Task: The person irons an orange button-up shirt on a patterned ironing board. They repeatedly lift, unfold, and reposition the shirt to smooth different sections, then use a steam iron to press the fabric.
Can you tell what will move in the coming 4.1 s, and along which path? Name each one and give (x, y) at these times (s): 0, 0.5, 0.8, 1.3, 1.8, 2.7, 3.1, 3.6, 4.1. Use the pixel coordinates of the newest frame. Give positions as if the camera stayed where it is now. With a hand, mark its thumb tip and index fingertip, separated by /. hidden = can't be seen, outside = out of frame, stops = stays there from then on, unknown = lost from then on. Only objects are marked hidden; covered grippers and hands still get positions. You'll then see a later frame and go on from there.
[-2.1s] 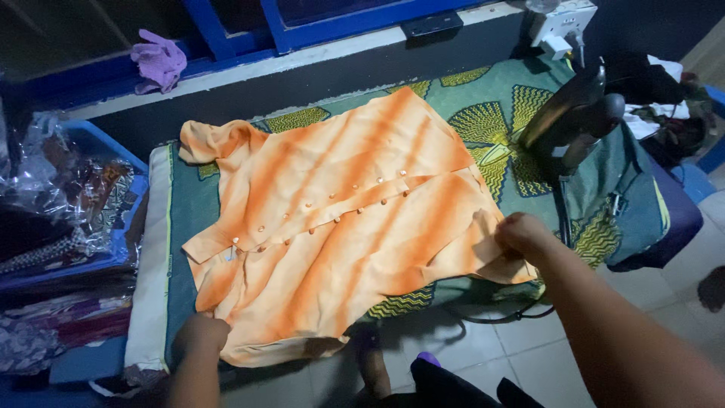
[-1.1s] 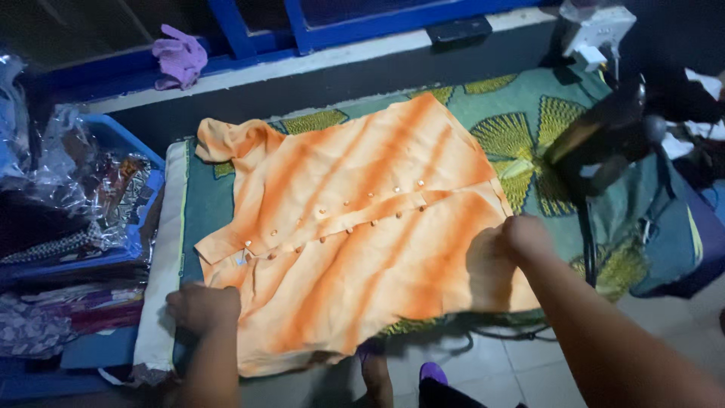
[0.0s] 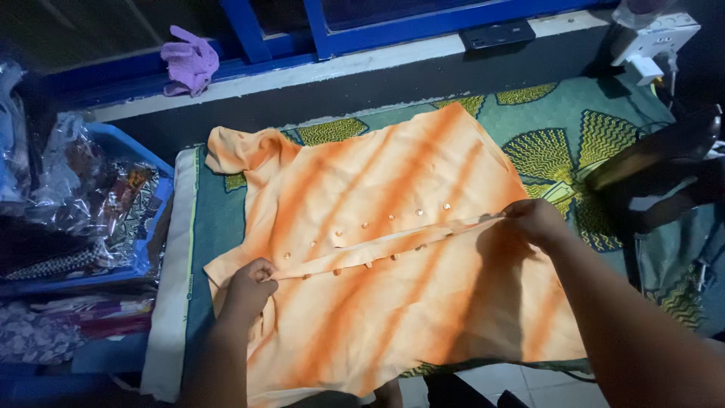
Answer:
left hand: (275, 287)/(274, 278) (273, 281)/(276, 282) (269, 274)/(270, 272) (272, 268)/(272, 266) (292, 276)/(291, 271) (329, 270)/(325, 263) (324, 272)/(321, 264) (310, 275)/(307, 273) (303, 262)/(302, 263)
right hand: (504, 224)/(506, 221) (524, 229)/(524, 230) (533, 225)/(526, 214) (532, 205)/(536, 204) (534, 210)/(527, 205) (435, 230)/(433, 227) (432, 232)/(433, 228) (441, 232)/(435, 230) (437, 225)/(435, 224)

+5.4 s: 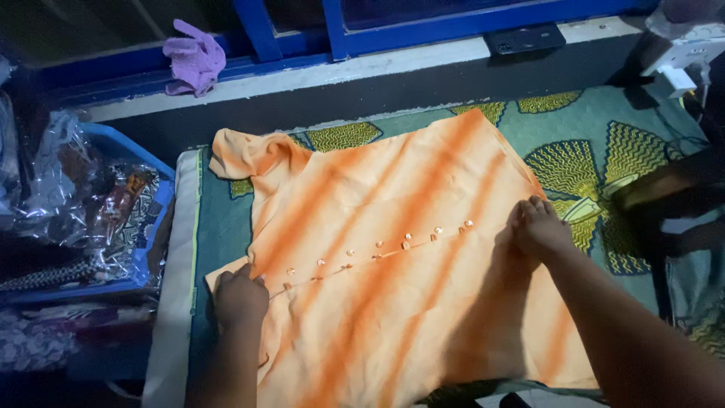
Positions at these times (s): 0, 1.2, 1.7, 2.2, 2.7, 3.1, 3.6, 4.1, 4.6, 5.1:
orange striped button-up shirt: (387, 265) (396, 271) (394, 261) (388, 261) (392, 268) (392, 263) (396, 270) (392, 273) (403, 266) (403, 266)
left hand: (261, 278)/(247, 268) (301, 332)/(281, 312) (285, 355)/(231, 365) (262, 361)/(245, 344) (283, 394)/(261, 349) (272, 388)/(252, 356) (262, 378)/(249, 354) (304, 321)/(282, 296) (308, 315)/(287, 290) (407, 249)/(380, 221)
right hand: (516, 221)/(526, 203) (569, 273)/(571, 262) (587, 317)/(610, 322) (593, 322)/(595, 315) (587, 322)/(583, 308) (593, 320)/(589, 302) (600, 326)/(603, 310) (517, 285)/(526, 252) (514, 272)/(523, 240) (584, 261)/(595, 239)

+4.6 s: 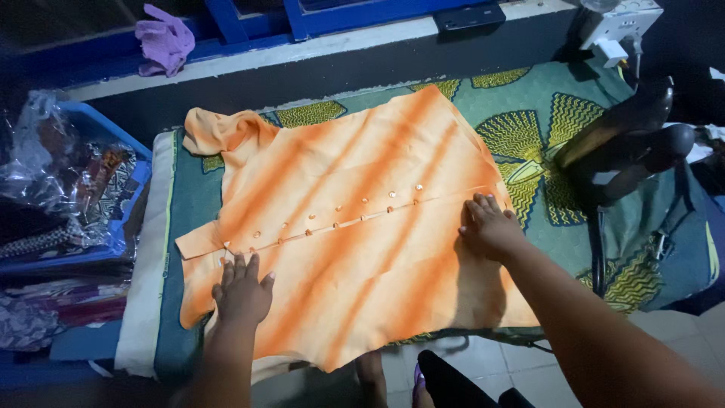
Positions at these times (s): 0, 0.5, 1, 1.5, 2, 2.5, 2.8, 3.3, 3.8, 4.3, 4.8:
orange striped button-up shirt: (349, 230) (349, 230) (349, 230) (349, 230) (349, 230) (349, 230) (349, 230) (363, 227) (363, 229) (375, 224) (370, 222)
black steam iron: (626, 147) (626, 147) (637, 143) (643, 153) (580, 219) (376, 313) (308, 320) (282, 298) (258, 295) (231, 302) (256, 312)
left hand: (272, 274)/(252, 253) (359, 206)/(335, 183) (503, 161)/(478, 126) (464, 172)/(436, 143) (344, 211)/(316, 193) (254, 287)/(234, 270) (219, 317)/(201, 300) (202, 296)/(201, 292) (191, 288)/(186, 290) (220, 294)/(223, 297) (204, 283)/(193, 276)
right hand: (463, 228)/(471, 200) (518, 211)/(529, 191) (619, 167)/(657, 165) (633, 152)/(641, 149) (550, 157)/(559, 183) (308, 257)/(339, 262) (257, 305)/(296, 289) (237, 276)/(281, 273) (217, 264)/(259, 275) (190, 272)/(238, 283) (215, 295)/(261, 283)

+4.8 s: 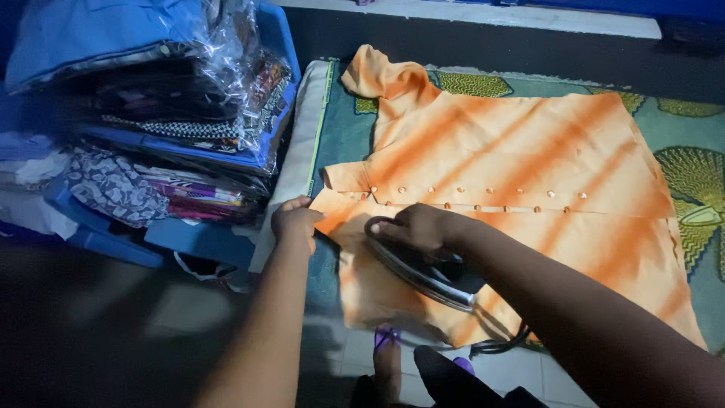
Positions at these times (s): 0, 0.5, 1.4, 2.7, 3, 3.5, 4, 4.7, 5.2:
black steam iron: (427, 265) (412, 274) (383, 283) (413, 269) (387, 259) (381, 255) (413, 276) (414, 242) (405, 238)
left hand: (324, 216)/(314, 204) (324, 212)/(323, 204) (319, 208)/(315, 194) (321, 214)/(318, 206) (326, 211)/(320, 196) (329, 208)/(327, 200) (322, 204)/(320, 202) (328, 203)/(327, 210) (338, 189)/(331, 191)
right hand: (374, 233)/(399, 237) (359, 246)/(384, 250) (321, 274)/(357, 272) (369, 259)/(388, 255) (331, 242)/(334, 228) (322, 233)/(324, 223) (362, 260)/(391, 262) (371, 198)/(399, 217) (360, 203)/(390, 219)

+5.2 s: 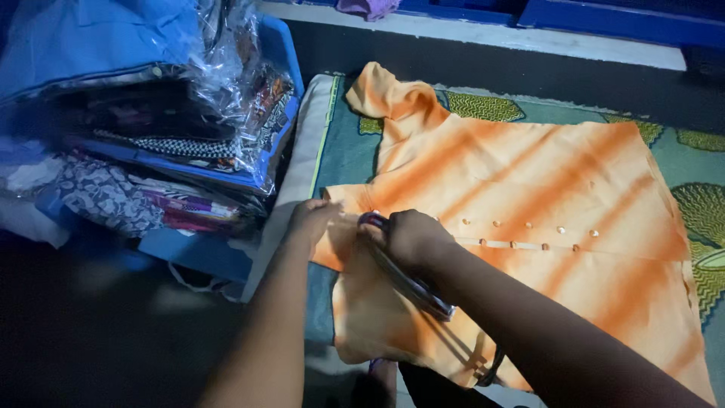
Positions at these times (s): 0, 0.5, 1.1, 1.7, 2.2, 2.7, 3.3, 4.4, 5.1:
black steam iron: (410, 269) (452, 289) (453, 277) (510, 295) (536, 311) (501, 334) (418, 334) (609, 338) (612, 329)
left hand: (343, 209)/(336, 209) (349, 225)/(345, 219) (348, 223)/(339, 220) (346, 225)/(332, 219) (338, 243)/(296, 247) (348, 288)/(324, 279) (337, 291)/(327, 290) (473, 295)/(462, 279) (494, 278)/(491, 259)
right hand: (366, 231)/(396, 246) (409, 252)/(438, 267) (413, 227)/(438, 246) (463, 248)/(483, 270) (490, 256)/(505, 282) (453, 292)/(471, 295) (367, 300)/(395, 300) (577, 267)/(583, 297) (578, 262)/(592, 285)

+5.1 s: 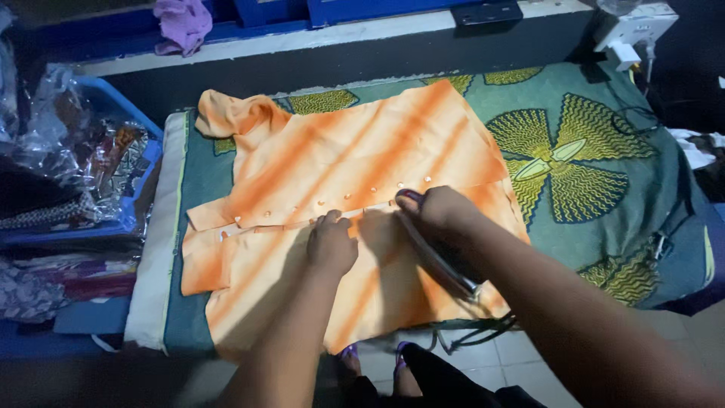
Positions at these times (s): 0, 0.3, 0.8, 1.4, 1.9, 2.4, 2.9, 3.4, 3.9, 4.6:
black steam iron: (444, 247) (499, 239) (523, 232) (530, 227) (539, 251) (470, 292) (512, 297) (510, 287) (506, 284) (531, 288)
left hand: (356, 241)/(350, 225) (379, 243)/(372, 226) (381, 248)/(373, 232) (373, 249)/(364, 235) (375, 257)/(367, 241) (359, 265)/(352, 254) (360, 266)/(351, 254) (382, 262)/(371, 247) (376, 272)/(361, 255) (368, 275)/(348, 260)
right hand: (398, 202)/(426, 216) (463, 183)/(489, 203) (498, 171)/(516, 205) (507, 162)/(521, 190) (506, 189)/(533, 216) (421, 287)/(438, 277) (464, 299)/(479, 281) (465, 275)/(487, 262) (463, 278)/(488, 263) (494, 267)/(517, 265)

